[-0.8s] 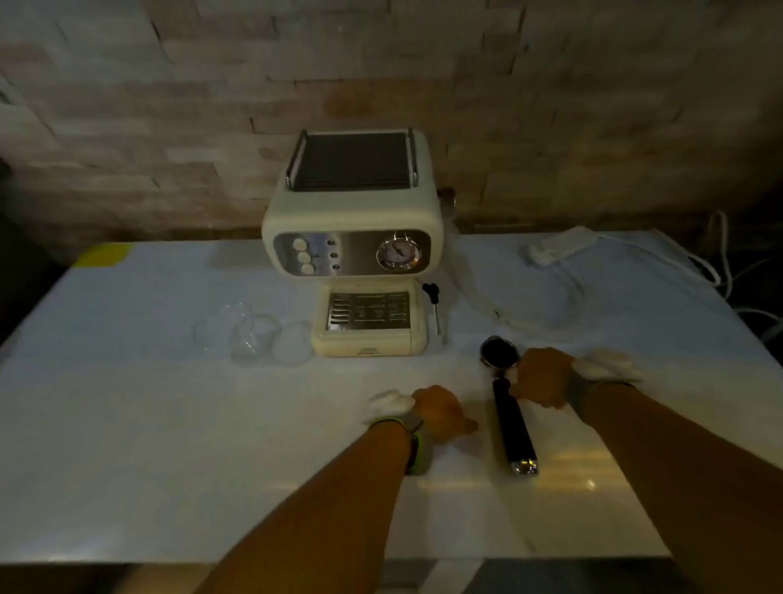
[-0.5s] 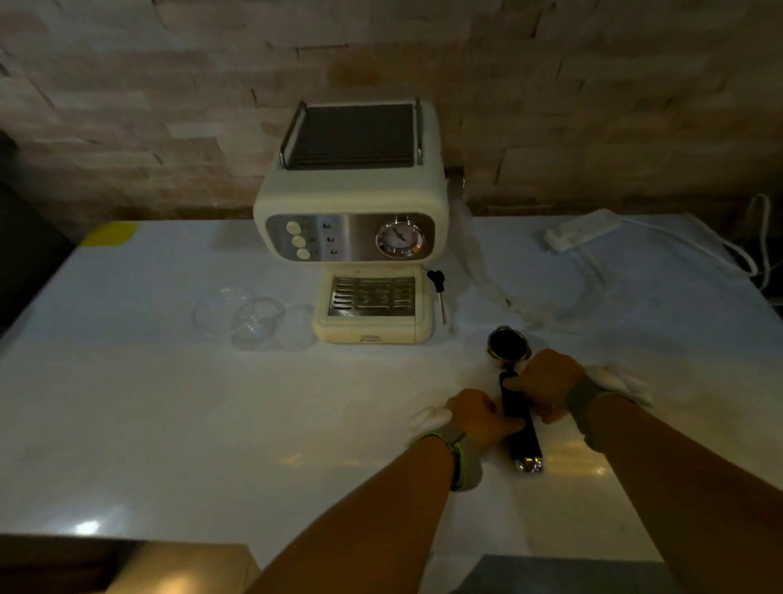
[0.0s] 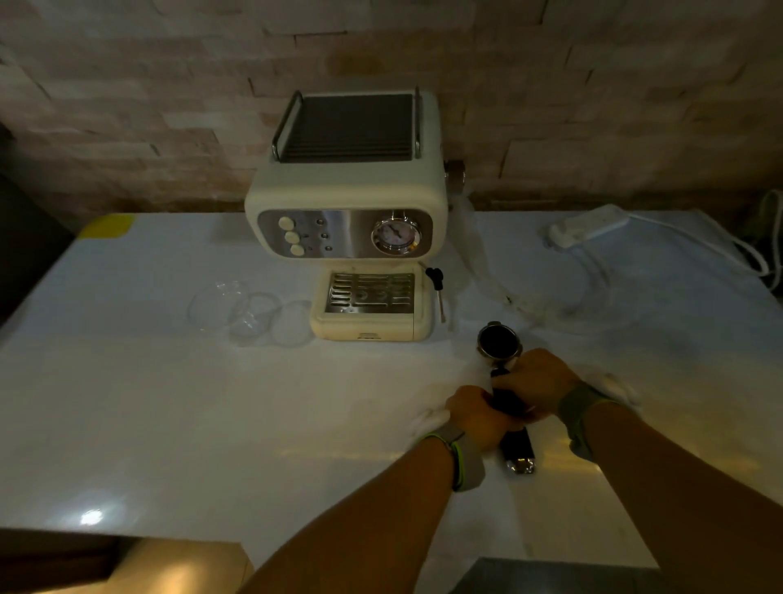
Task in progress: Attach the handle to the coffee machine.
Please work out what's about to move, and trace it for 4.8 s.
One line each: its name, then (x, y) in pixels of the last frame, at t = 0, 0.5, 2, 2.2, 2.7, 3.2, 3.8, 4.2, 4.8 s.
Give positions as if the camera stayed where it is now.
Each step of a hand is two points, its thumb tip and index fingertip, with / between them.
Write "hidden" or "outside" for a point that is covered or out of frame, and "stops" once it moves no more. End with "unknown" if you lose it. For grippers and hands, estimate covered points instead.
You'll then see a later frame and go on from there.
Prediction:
black-handled metal portafilter: (508, 399) (435, 405) (345, 316) (340, 304) (325, 297) (297, 280) (334, 290) (356, 292) (352, 289)
left hand: (523, 421)/(507, 420) (438, 431)/(432, 418) (388, 176)/(398, 134) (389, 173)/(398, 128) (389, 173)/(399, 127) (390, 171)/(400, 127) (385, 213)/(410, 139) (381, 217)/(409, 142) (384, 199)/(403, 133)
right hand: (494, 384)/(507, 395) (417, 383)/(433, 391) (336, 313)/(337, 301) (333, 300)/(333, 289) (326, 280)/(328, 268) (303, 265)/(313, 252) (301, 302)/(307, 294) (328, 318)/(333, 303) (328, 304)/(327, 303)

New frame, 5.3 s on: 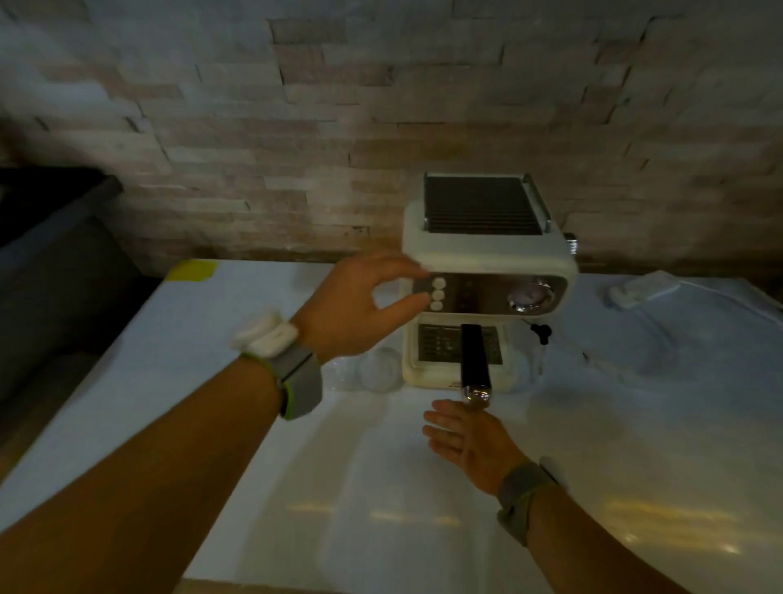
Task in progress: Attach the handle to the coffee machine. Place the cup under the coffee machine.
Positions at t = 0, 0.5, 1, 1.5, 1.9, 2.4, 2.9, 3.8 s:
clear plastic cup: (341, 372) (341, 372) (335, 346) (409, 338) (443, 339) (456, 345) (457, 344) (476, 338)
left hand: (415, 302)/(421, 277) (290, 370)/(290, 362) (304, 345)/(310, 339) (384, 315)/(391, 316) (426, 316)/(436, 315) (448, 331)/(459, 332) (448, 329)/(457, 332) (438, 276)/(440, 237)
right hand: (444, 405)/(428, 405) (352, 379)/(357, 362) (351, 350)/(354, 340) (423, 360)/(419, 358) (480, 365)/(462, 357) (493, 333)/(484, 327) (496, 333)/(484, 330) (554, 257)/(550, 232)

